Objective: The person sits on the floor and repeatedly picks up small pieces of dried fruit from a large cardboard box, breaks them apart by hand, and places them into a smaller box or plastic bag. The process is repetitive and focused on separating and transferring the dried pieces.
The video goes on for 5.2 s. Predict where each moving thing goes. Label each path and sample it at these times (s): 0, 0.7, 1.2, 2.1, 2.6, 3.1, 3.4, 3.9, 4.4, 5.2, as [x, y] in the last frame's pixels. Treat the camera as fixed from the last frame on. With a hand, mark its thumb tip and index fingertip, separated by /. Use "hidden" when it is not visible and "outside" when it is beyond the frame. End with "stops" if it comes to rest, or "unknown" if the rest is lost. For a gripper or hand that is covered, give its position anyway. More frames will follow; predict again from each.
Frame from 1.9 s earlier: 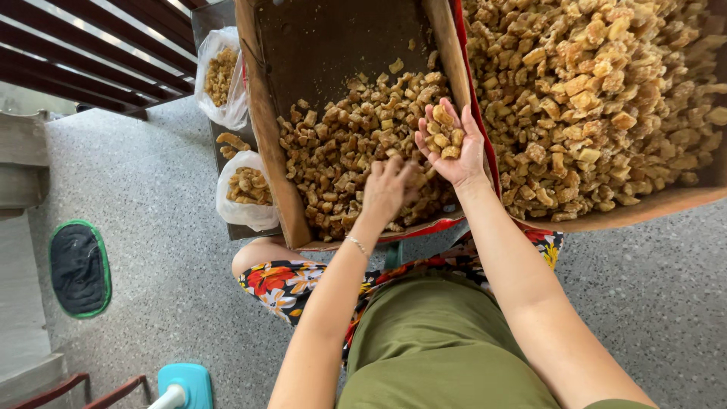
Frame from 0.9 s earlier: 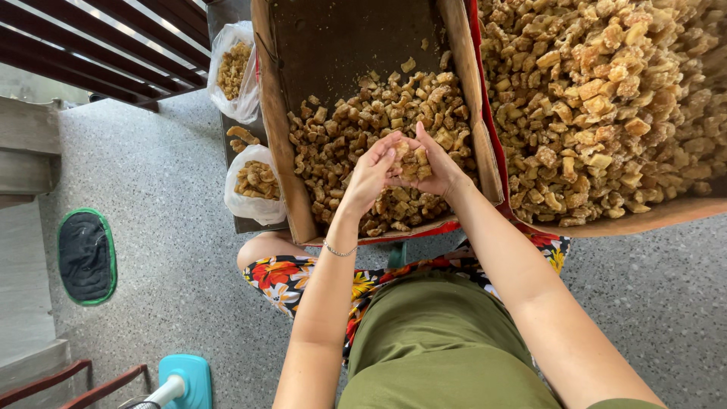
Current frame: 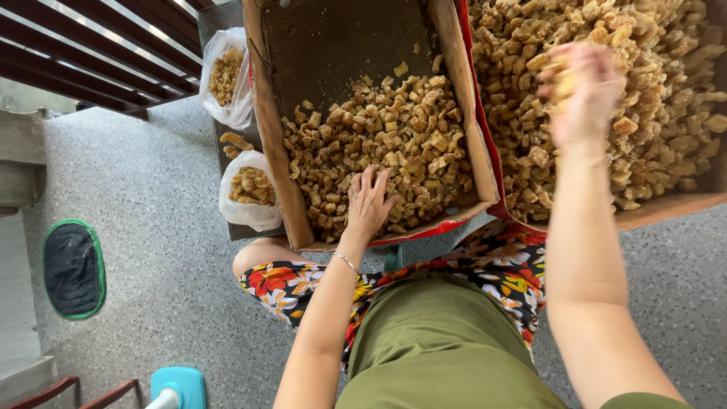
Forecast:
handful of golden dried pieces: hidden [375, 195] [384, 171] [421, 147] [409, 148] [401, 159] [398, 162] [408, 156] [424, 144] [412, 152]
left hand: [398, 198]/[387, 169] [368, 196]/[368, 174] [382, 160]/[384, 147] [392, 193]/[376, 167] [350, 179]/[353, 167] [386, 155]/[381, 142] [381, 144]/[390, 144] [374, 151]/[366, 133] [373, 187]/[381, 165] [350, 170]/[350, 165]
right hand: [581, 48]/[567, 60] [422, 122]/[415, 129] [402, 140]/[377, 149] [426, 128]/[418, 123] [421, 127]/[404, 127] [415, 131]/[388, 139] [410, 134]/[383, 141] [423, 127]/[398, 132] [445, 121]/[424, 117] [435, 123]/[408, 127]

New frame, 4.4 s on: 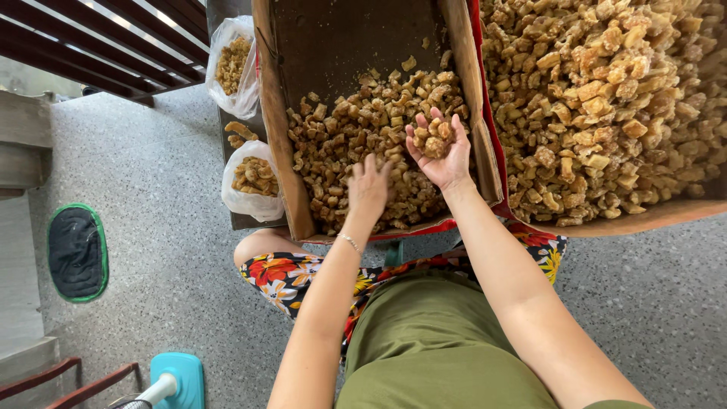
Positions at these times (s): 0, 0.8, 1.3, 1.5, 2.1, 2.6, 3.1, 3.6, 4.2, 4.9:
handful of golden dried pieces: [434, 137] [422, 145] [417, 145] [413, 145] [418, 144] [669, 66] hidden hidden hidden hidden
handful of golden dried pieces: hidden [367, 169] [363, 167] [369, 169] [371, 161] [370, 169] [378, 165] [394, 165] [386, 165] [400, 149]
left hand: [381, 180]/[389, 157] [357, 161]/[358, 156] [355, 155]/[361, 148] [360, 152]/[368, 151] [350, 141]/[372, 135] [346, 148]/[373, 136] [351, 143]/[372, 133] [387, 157]/[390, 146] [367, 150]/[389, 151] [373, 146]/[378, 140]
right hand: [456, 114]/[435, 109] [446, 116]/[419, 119] [445, 117]/[411, 120] [440, 117]/[408, 118] [435, 117]/[411, 114] [706, 36]/[686, 38] [407, 149]/[406, 133] [407, 156]/[401, 155] [411, 148]/[403, 148] [424, 128]/[393, 140]

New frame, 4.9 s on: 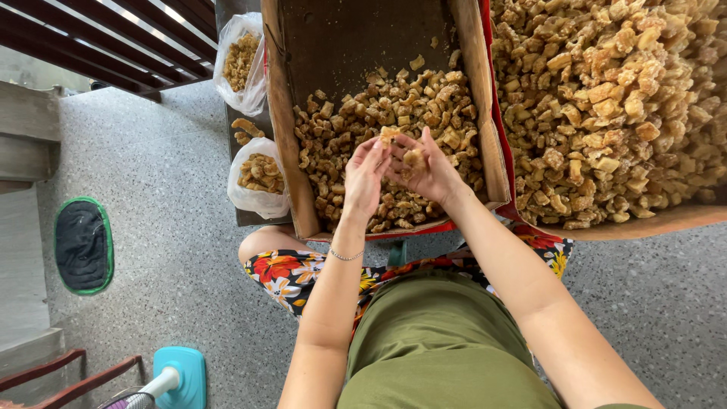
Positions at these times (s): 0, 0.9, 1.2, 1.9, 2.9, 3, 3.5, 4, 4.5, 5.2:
handful of golden dried pieces: [403, 150] [456, 129] [446, 135] [397, 165] [396, 161] [397, 160] [386, 158] [389, 163] [393, 176] [404, 167]
left hand: [377, 147]/[381, 140] [423, 208]/[434, 185] [384, 179]/[379, 165] [375, 149]/[387, 139] [370, 139]/[388, 127] [365, 140]/[384, 128] [348, 139]/[370, 128] [348, 144]/[358, 133] [381, 150]/[378, 151] [379, 140]/[404, 141]
right hand: [428, 129]/[396, 140] [479, 101]/[453, 103] [460, 105]/[441, 111] [421, 130]/[389, 140] [413, 135]/[389, 144] [412, 132]/[384, 142] [401, 145]/[392, 142] [396, 149]/[391, 151] [390, 159]/[390, 166] [432, 128]/[398, 140]

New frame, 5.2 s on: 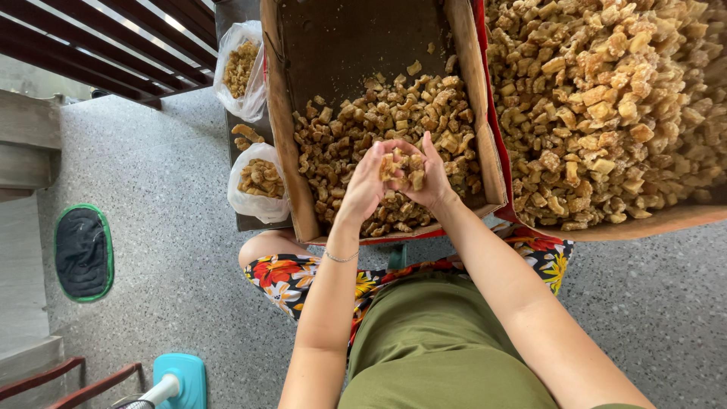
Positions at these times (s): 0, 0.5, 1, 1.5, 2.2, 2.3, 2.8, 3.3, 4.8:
handful of golden dried pieces: [403, 170] [397, 164] [395, 170] [397, 174] [399, 178] [401, 176] [409, 166] [421, 161] hidden
left hand: [378, 144]/[402, 144] [378, 160]/[374, 142] [360, 155]/[366, 146] [376, 164]/[379, 156] [389, 171]/[382, 176] [385, 171]/[380, 175] [392, 175]/[401, 142] [365, 178]/[360, 165] [397, 188]/[379, 162]
right hand: [430, 132]/[397, 143] [411, 140]/[394, 149] [398, 153]/[394, 155] [396, 154]/[391, 159] [394, 158]/[386, 159] [398, 152]/[389, 152] [420, 143]/[396, 140] [432, 132]/[413, 137] [426, 140]/[423, 141]

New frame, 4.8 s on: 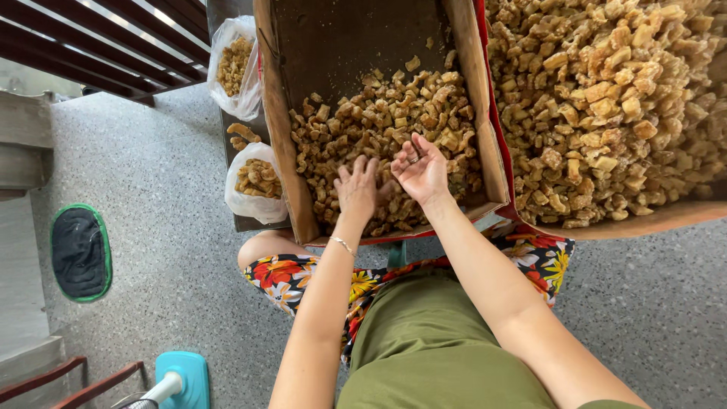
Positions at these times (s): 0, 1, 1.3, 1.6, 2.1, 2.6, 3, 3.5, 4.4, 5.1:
handful of golden dried pieces: hidden [402, 165] [402, 165] [403, 167] [394, 166] [412, 154] [412, 156] [402, 160] stops
left hand: [393, 186]/[374, 160] [373, 174]/[382, 146] [374, 161]/[385, 132] [398, 162]/[398, 152] [377, 157]/[375, 152] [401, 189]/[390, 164] [368, 191]/[364, 166] [367, 156]/[378, 153] [378, 158]/[376, 146] [390, 153]/[394, 135]
right hand: [421, 137]/[418, 138] [419, 136]/[391, 138] [422, 136]/[389, 138] [414, 136]/[381, 143] [410, 139]/[379, 145] [434, 131]/[412, 125] [434, 132]/[409, 127] [435, 131]/[397, 129] [426, 132]/[391, 131] [422, 135]/[391, 140]

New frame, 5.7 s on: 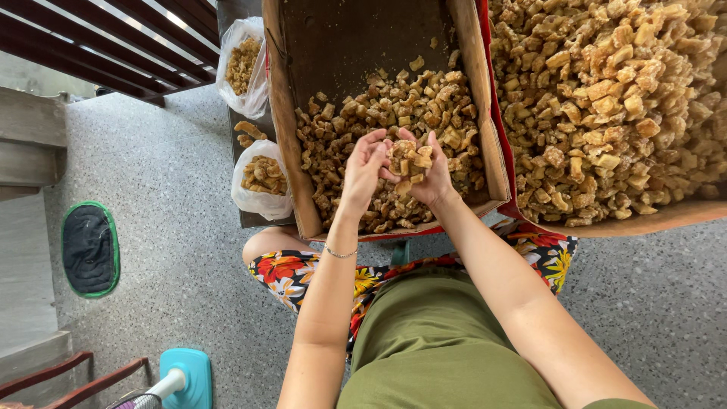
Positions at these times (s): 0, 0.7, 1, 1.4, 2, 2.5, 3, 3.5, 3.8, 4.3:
handful of golden dried pieces: [409, 161] [409, 159] [411, 160] [493, 96] hidden hidden hidden hidden hidden hidden
handful of golden dried pieces: hidden hidden hidden hidden hidden [363, 182] [389, 172] [390, 165] [397, 165] [398, 164]
left hand: [382, 146]/[386, 131] [392, 167]/[386, 130] [368, 177]/[351, 148] [379, 223]/[359, 186] [376, 215]/[360, 186] [349, 161]/[365, 163] [377, 142]/[400, 141] [364, 143]/[375, 136] [375, 134]/[392, 130] [365, 133]/[378, 122]
right hand: [435, 131]/[400, 131] [437, 131]/[399, 130] [431, 131]/[407, 131] [540, 61]/[500, 63] [586, 31]/[560, 37] [424, 135]/[410, 139] [416, 135]/[387, 142] stops

